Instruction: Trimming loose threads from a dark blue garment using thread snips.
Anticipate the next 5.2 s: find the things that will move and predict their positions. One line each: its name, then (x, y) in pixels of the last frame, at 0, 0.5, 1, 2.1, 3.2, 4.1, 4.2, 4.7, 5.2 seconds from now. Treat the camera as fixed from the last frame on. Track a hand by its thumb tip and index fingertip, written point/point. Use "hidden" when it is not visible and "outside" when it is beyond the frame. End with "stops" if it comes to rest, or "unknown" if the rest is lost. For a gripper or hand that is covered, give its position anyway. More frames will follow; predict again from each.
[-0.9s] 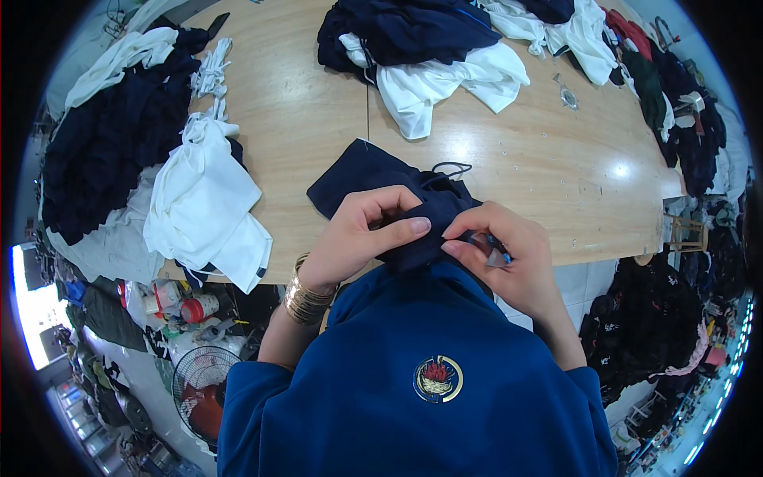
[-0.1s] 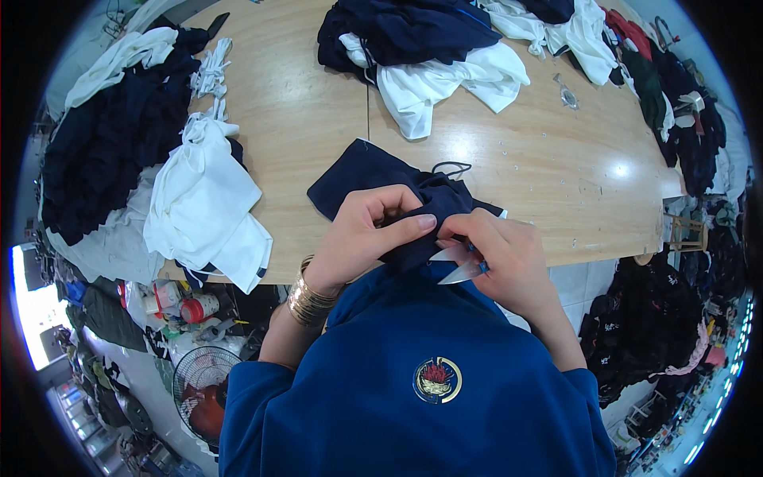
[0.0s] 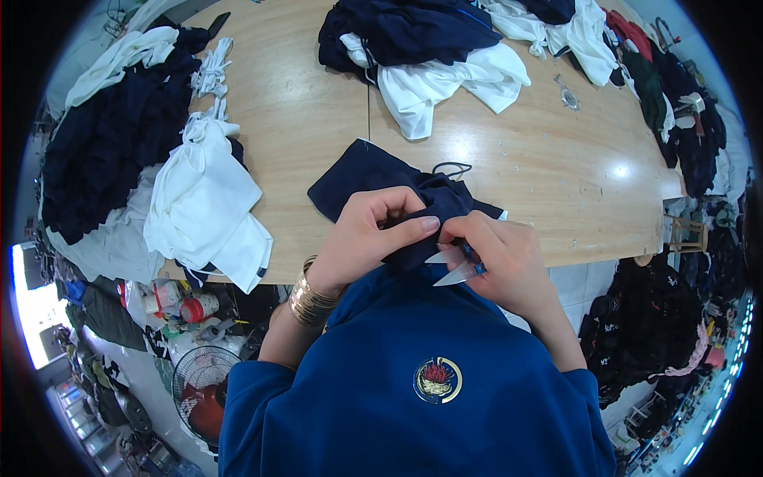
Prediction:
blue-handled thread snips: (464, 264) (466, 259) (483, 252) (472, 213) (462, 216) (493, 207) (488, 207) (490, 217) (503, 223)
left hand: (433, 224)/(424, 228) (434, 219)/(427, 224) (434, 218)/(429, 222) (416, 213)/(411, 207) (417, 210)/(410, 207) (424, 230)/(419, 224) (426, 238)/(420, 233) (413, 220)/(421, 206) (435, 221)/(437, 202)
right hand: (461, 255)/(452, 238) (457, 249)/(454, 234) (463, 244)/(462, 224) (460, 228)/(475, 193) (454, 228)/(473, 215) (462, 211)/(475, 204) (455, 216)/(465, 213) (451, 223)/(464, 215) (462, 220)/(467, 201)

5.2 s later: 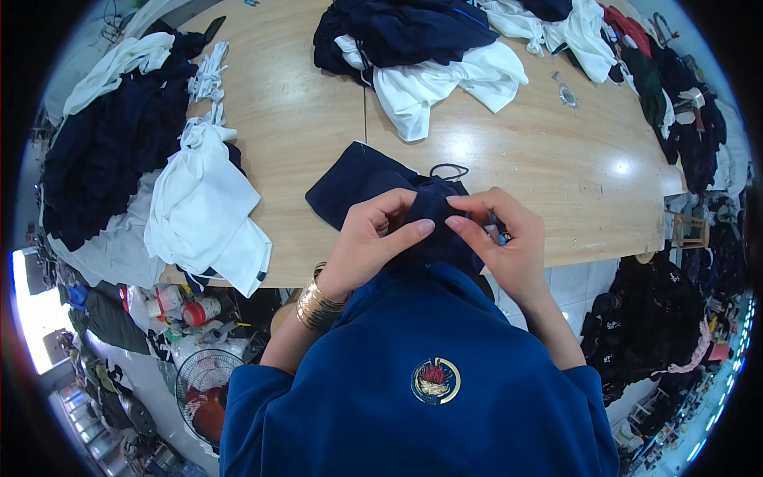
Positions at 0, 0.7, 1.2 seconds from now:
dark blue garment: (423, 217) (422, 220) (448, 198)
blue-handled thread snips: (497, 227) (481, 226) (581, 184)
left hand: (428, 226)/(431, 206) (432, 239)/(432, 226) (425, 211)/(419, 182)
right hand: (456, 224)/(461, 205) (452, 232)/(451, 201) (535, 180)/(534, 171)

